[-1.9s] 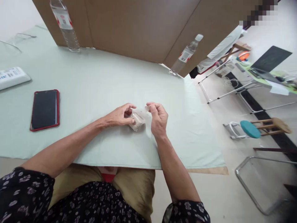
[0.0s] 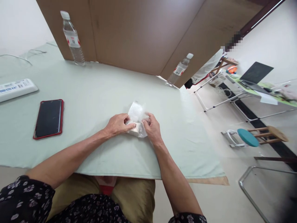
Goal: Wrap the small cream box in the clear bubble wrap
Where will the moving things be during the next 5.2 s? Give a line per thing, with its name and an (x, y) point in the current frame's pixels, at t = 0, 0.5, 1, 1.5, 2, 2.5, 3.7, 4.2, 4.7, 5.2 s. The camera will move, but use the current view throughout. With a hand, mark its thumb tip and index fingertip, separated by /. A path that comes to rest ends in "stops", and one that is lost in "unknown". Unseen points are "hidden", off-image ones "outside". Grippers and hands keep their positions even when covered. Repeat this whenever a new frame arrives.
small cream box: (135, 129) (137, 123) (137, 123) (137, 123) (170, 120) (172, 120) (136, 122) stops
clear bubble wrap sheet: (138, 120) (136, 115) (135, 116) (135, 125) (134, 126) stops
left hand: (134, 125)/(127, 125) (120, 117)/(115, 118) (125, 123)/(131, 108) (126, 124)/(127, 123) (126, 139)/(132, 119) (126, 141)/(132, 118) (117, 111)/(119, 111) (120, 110)/(120, 107) (125, 121)/(128, 118) (123, 122)/(127, 120)
right hand: (143, 120)/(144, 114) (153, 116)/(156, 111) (147, 120)/(146, 117) (144, 124)/(146, 129) (168, 121)/(174, 115) (134, 135)/(137, 117) (136, 129)/(136, 117) (137, 130)/(138, 115) (137, 129)/(140, 114) (138, 129)/(137, 118)

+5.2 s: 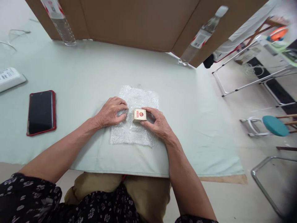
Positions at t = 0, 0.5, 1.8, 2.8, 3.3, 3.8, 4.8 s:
clear bubble wrap sheet: (135, 116) (134, 116) (140, 108) (143, 108) (142, 107) (138, 108) (145, 107)
left hand: (124, 114)/(128, 111) (123, 114)/(129, 110) (140, 115)/(134, 116) (141, 114)/(136, 117) (136, 111)/(134, 109) (126, 104)/(117, 103) (134, 112)/(133, 110)
right hand: (141, 122)/(140, 109) (141, 122)/(140, 109) (147, 112)/(149, 115) (153, 113)/(153, 113) (140, 123)/(137, 116) (140, 122)/(135, 117) (138, 122)/(134, 117)

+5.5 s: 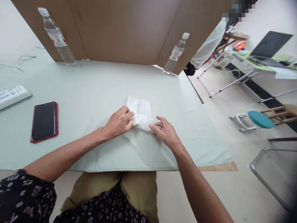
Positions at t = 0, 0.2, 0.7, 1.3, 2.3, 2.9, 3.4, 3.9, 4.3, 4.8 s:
small cream box: (136, 121) (137, 121) hidden hidden hidden hidden hidden (132, 118) stops
clear bubble wrap sheet: (141, 115) (139, 114) (137, 114) (132, 110) (135, 112) (136, 110) (136, 118) (135, 116) stops
left hand: (131, 118)/(132, 119) (133, 119)/(133, 119) (134, 120)/(136, 119) (131, 121)/(135, 111) (133, 120)/(138, 107) (133, 120)/(135, 116) (132, 119)/(133, 112) stops
right hand: (150, 123)/(155, 116) (144, 119)/(152, 111) (140, 114)/(147, 105) (135, 122)/(133, 107) (135, 107)/(138, 108) (134, 104)/(135, 103) (134, 117)/(135, 118) (133, 114)/(133, 113) (140, 112)/(142, 108) (131, 125)/(135, 115)

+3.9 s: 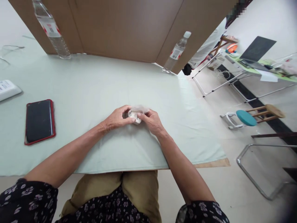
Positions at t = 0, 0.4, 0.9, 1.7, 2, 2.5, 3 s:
clear bubble wrap sheet: (137, 115) (136, 113) (137, 114) (134, 117) stops
right hand: (136, 113)/(135, 112) (144, 112)/(145, 107) (133, 124)/(137, 114) (136, 119)/(139, 105) (139, 112)/(140, 105) (134, 108)/(135, 112) (135, 110)/(135, 111)

